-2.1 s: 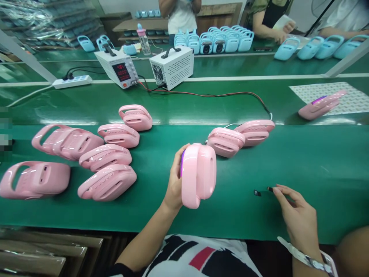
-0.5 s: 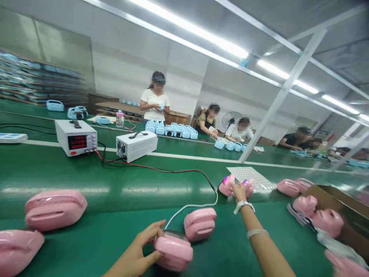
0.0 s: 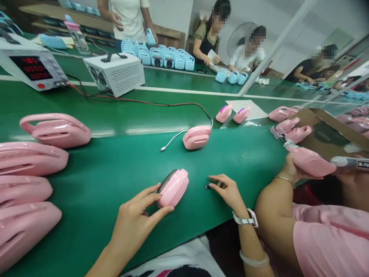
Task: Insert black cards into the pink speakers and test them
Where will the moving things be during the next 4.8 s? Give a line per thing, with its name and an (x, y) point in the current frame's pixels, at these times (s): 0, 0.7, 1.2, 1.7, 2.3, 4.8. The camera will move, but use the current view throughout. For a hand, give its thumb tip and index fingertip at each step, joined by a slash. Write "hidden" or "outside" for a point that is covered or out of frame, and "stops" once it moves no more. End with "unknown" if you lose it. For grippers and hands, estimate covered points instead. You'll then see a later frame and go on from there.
pink speaker: (173, 189) (167, 188) (164, 189) (165, 192) (164, 191) (231, 113)
pink speaker: (197, 138) (197, 138) (197, 138) (197, 138) (197, 138) (175, 161)
left hand: (170, 201)/(164, 200) (169, 183)/(167, 170) (167, 183)/(164, 171) (164, 182)/(161, 171) (161, 184)/(158, 171) (178, 141)/(181, 151)
right hand: (210, 182)/(209, 178) (177, 190)/(176, 168) (171, 191)/(174, 171) (175, 189)/(175, 179) (196, 181)/(193, 182) (182, 149)/(179, 142)

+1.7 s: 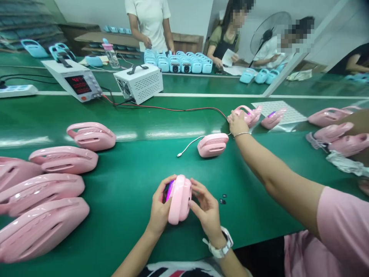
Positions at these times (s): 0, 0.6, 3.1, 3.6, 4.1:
pink speaker: (179, 199) (178, 197) (255, 116) stops
pink speaker: (213, 145) (213, 145) (190, 168) (178, 182) (175, 185)
left hand: (178, 190)/(176, 178) (175, 192)/(172, 177) (194, 149)/(196, 159) (185, 159)/(186, 164) (179, 164)/(178, 165)
right hand: (189, 198)/(189, 187) (211, 193)/(208, 193) (197, 157)/(194, 148) (185, 180)/(187, 155) (185, 186)/(186, 157)

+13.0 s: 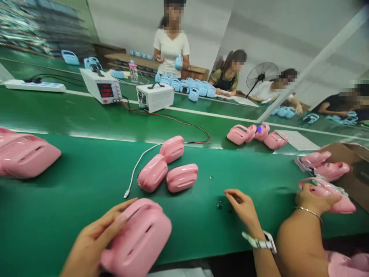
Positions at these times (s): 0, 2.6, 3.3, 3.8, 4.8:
pink speaker: (138, 239) (179, 225) (185, 223) (184, 225) (183, 222)
small black memory card: hidden (220, 195) (222, 197) (215, 192) (190, 183)
right hand: (224, 192)/(223, 194) (189, 224)/(200, 218) (225, 202)/(223, 199) (214, 193)/(216, 197) (188, 184)/(189, 193)

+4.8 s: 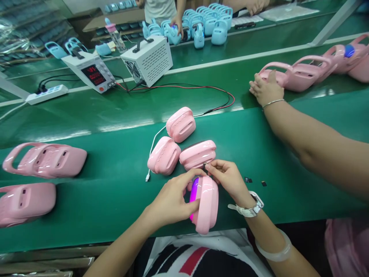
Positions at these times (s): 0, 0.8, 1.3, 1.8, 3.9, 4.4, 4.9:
pink speaker: (198, 155) (218, 149) (214, 149) (216, 149) hidden hidden hidden
pink speaker: (62, 161) (62, 161) (62, 161) (62, 161) (119, 147) (128, 147) (128, 147)
pink speaker: (28, 158) (28, 158) (28, 158) (28, 158) (28, 158) (37, 173) (15, 129)
small black memory card: (205, 165) (230, 154) (230, 150) hidden hidden hidden hidden
left hand: (197, 199)/(206, 176) (223, 138)/(218, 139) (221, 139)/(220, 135) (220, 139)/(220, 134) unknown
right hand: (203, 165)/(206, 171) (225, 153)/(230, 162) (223, 151)/(227, 154) (228, 151)/(230, 153) (86, 150)/(98, 145) (31, 180)/(25, 177) outside

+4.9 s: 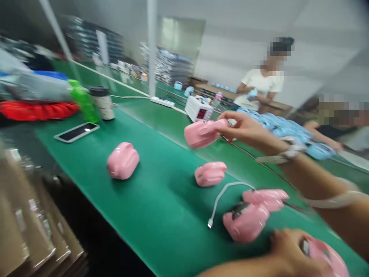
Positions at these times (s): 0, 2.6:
pink speaker: (203, 133) outside
pink speaker: (123, 161) (240, 259)
left hand: (337, 273)/(317, 244) (296, 229)/(273, 216)
right hand: (210, 131)/(216, 131) outside

